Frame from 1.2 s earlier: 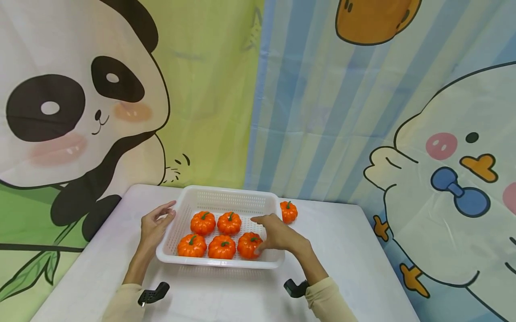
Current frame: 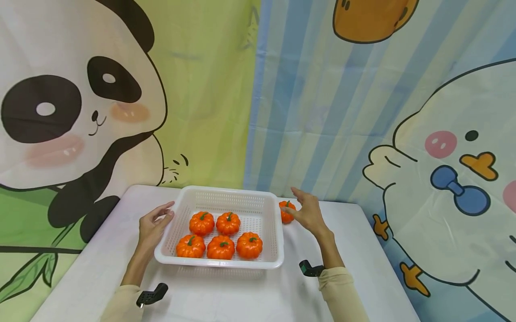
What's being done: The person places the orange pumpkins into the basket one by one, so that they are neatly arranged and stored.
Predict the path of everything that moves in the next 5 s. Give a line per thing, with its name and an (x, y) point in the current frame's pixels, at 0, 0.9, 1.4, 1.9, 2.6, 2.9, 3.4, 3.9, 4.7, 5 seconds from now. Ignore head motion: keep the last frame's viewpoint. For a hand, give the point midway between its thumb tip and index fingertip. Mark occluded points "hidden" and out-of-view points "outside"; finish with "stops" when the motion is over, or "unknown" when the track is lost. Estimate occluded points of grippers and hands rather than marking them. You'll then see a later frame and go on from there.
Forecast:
right hand: (285, 199) (288, 210) (286, 211) (285, 211) (286, 212) (288, 211) (288, 209) (289, 208) (292, 205) (292, 203)

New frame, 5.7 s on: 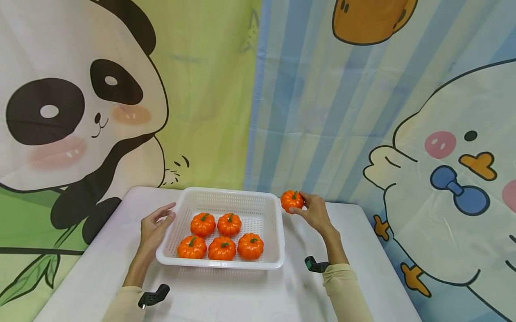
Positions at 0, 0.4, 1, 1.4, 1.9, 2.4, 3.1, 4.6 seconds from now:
small orange pumpkin: (292, 201) (291, 199) (283, 196) (275, 199) (267, 205) (260, 209) (256, 216) (253, 223)
right hand: (293, 201) (292, 199) (284, 197) (275, 200) (266, 205) (260, 211) (254, 219) (251, 224)

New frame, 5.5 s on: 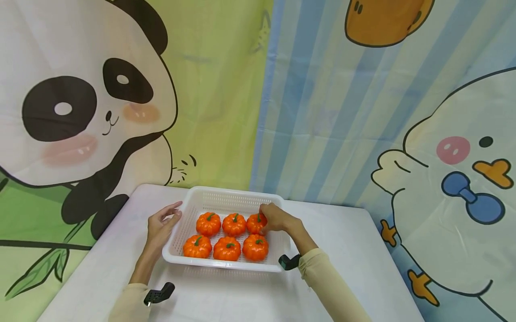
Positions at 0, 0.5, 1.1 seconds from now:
right hand: (258, 227) (259, 222) (262, 203)

